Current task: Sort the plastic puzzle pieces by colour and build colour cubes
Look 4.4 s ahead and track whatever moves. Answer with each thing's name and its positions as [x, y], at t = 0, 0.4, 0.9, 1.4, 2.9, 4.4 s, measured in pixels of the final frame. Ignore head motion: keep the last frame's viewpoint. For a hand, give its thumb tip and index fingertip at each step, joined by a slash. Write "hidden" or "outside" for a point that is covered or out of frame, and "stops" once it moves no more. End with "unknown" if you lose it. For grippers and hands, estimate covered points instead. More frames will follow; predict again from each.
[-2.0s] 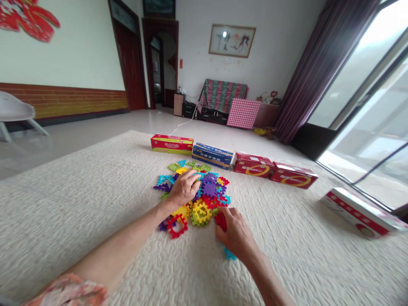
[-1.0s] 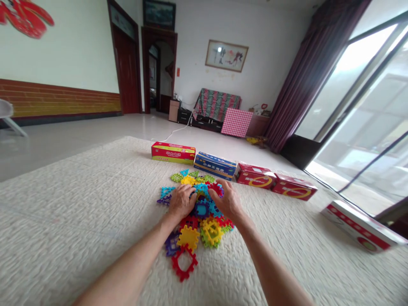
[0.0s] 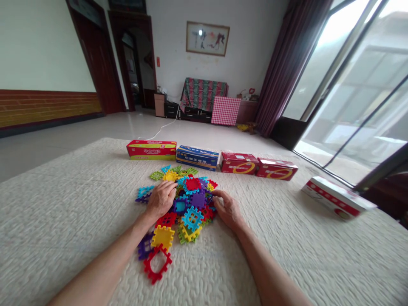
solid yellow puzzle piece: [170, 176] [170, 176] [170, 176] hidden [188, 183] [233, 203]
left hand: [175, 189]/[179, 185] [174, 189]/[179, 185] [167, 182]/[171, 177] [173, 179]/[175, 171] [192, 174]/[187, 163] [188, 170]/[185, 163]
right hand: [215, 199]/[211, 194] [216, 196]/[211, 195] [219, 193]/[214, 194] [222, 193]/[217, 193] [233, 203]/[227, 200] [239, 201]/[238, 195]

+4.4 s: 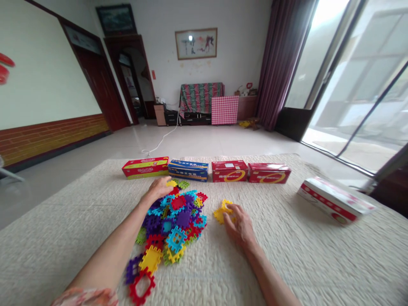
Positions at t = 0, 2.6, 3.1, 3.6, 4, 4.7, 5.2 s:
solid yellow puzzle piece: [220, 216] [222, 205] stops
yellow open frame puzzle piece: [226, 205] [242, 202] stops
left hand: [175, 186]/[173, 179] [170, 194]/[167, 200] [166, 202]/[167, 200] [170, 197]/[170, 196] [169, 196]/[170, 199] [197, 194]/[199, 194] [192, 200]/[197, 200]
right hand: [224, 215]/[225, 208] [230, 212]/[228, 207] [230, 213]/[228, 207] [232, 213]/[228, 207] stops

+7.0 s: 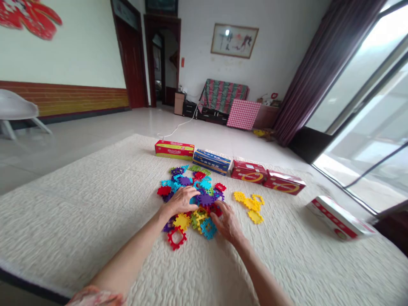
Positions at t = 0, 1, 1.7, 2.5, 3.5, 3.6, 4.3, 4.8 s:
yellow frame puzzle piece: hidden [189, 198] [189, 195] [225, 189] hidden hidden hidden hidden
yellow toothed puzzle piece: hidden hidden hidden [185, 191] [184, 189] [185, 190] [238, 194] hidden
left hand: [196, 206]/[200, 194] [186, 193]/[189, 182] [181, 183]/[184, 182] [182, 183]/[185, 182] [182, 183]/[184, 180] [182, 183]/[185, 180] [194, 188]/[198, 185] [199, 193]/[203, 192]
right hand: [215, 212]/[214, 203] [192, 199]/[190, 196] [188, 201]/[191, 194] [222, 192]/[225, 183] [187, 192]/[186, 191] [189, 190]/[188, 190] [235, 202]/[233, 197] [199, 226]/[196, 209]

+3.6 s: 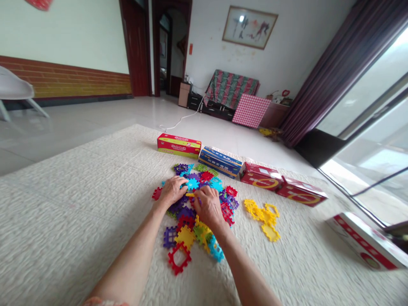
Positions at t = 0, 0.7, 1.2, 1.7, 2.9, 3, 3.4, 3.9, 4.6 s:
yellow cut-out puzzle piece: [203, 219] [203, 219] [203, 219] [203, 219] [215, 216] [224, 218] [231, 213] [272, 217] hidden
yellow toothed puzzle piece: [190, 195] [253, 206] hidden hidden hidden hidden hidden hidden hidden
left hand: [186, 186]/[189, 183] [201, 194]/[205, 191] [206, 200]/[210, 199] [206, 200]/[211, 199] [209, 223]/[207, 226] [215, 225]/[213, 227] [228, 224]/[229, 222] [208, 200]/[209, 198] [188, 199]/[192, 198]
right hand: [196, 197]/[194, 196] [251, 217]/[248, 209] [207, 243]/[203, 222] [220, 228]/[220, 215] [223, 230]/[228, 214] [224, 228]/[230, 213] [232, 222]/[234, 213] [267, 217]/[266, 213] [195, 253]/[181, 235]

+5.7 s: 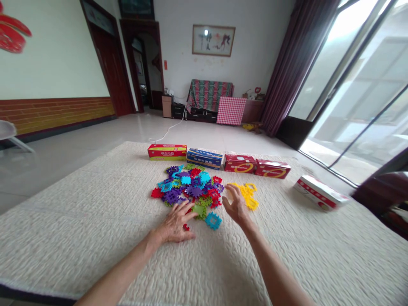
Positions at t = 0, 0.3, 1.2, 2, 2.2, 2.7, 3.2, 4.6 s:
light blue window puzzle piece: [214, 221] [214, 221] [216, 221] [199, 210] stops
red puzzle piece with round hole: [186, 227] [181, 208] [175, 214] [175, 214] [175, 214] [175, 214] [175, 214] hidden
yellow open frame puzzle piece: [251, 188] [251, 188] [251, 188] [251, 188] [251, 188] [251, 188] hidden [263, 186]
left hand: [191, 235]/[197, 214] [184, 211]/[188, 202] [220, 216]/[219, 201] [194, 186]/[196, 183] [189, 184]/[190, 180] [204, 188]/[204, 175] [248, 205]/[241, 184] [240, 184]/[239, 181]
right hand: [225, 196]/[225, 186] [209, 196]/[214, 186] [215, 174]/[213, 173] [203, 180]/[202, 174] [201, 182]/[199, 175] [217, 178]/[214, 173] [255, 188]/[253, 183] [265, 190]/[263, 186]

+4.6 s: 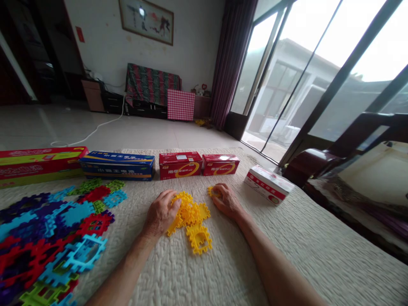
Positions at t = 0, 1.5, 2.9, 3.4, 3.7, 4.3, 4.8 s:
left hand: [179, 200]/[179, 193] [169, 199]/[174, 198] stops
right hand: [215, 197]/[212, 191] [217, 196]/[215, 198] [211, 188]/[216, 184] [213, 191]/[216, 185] [213, 189]/[217, 183] [209, 188]/[210, 185] [211, 225]/[197, 211]

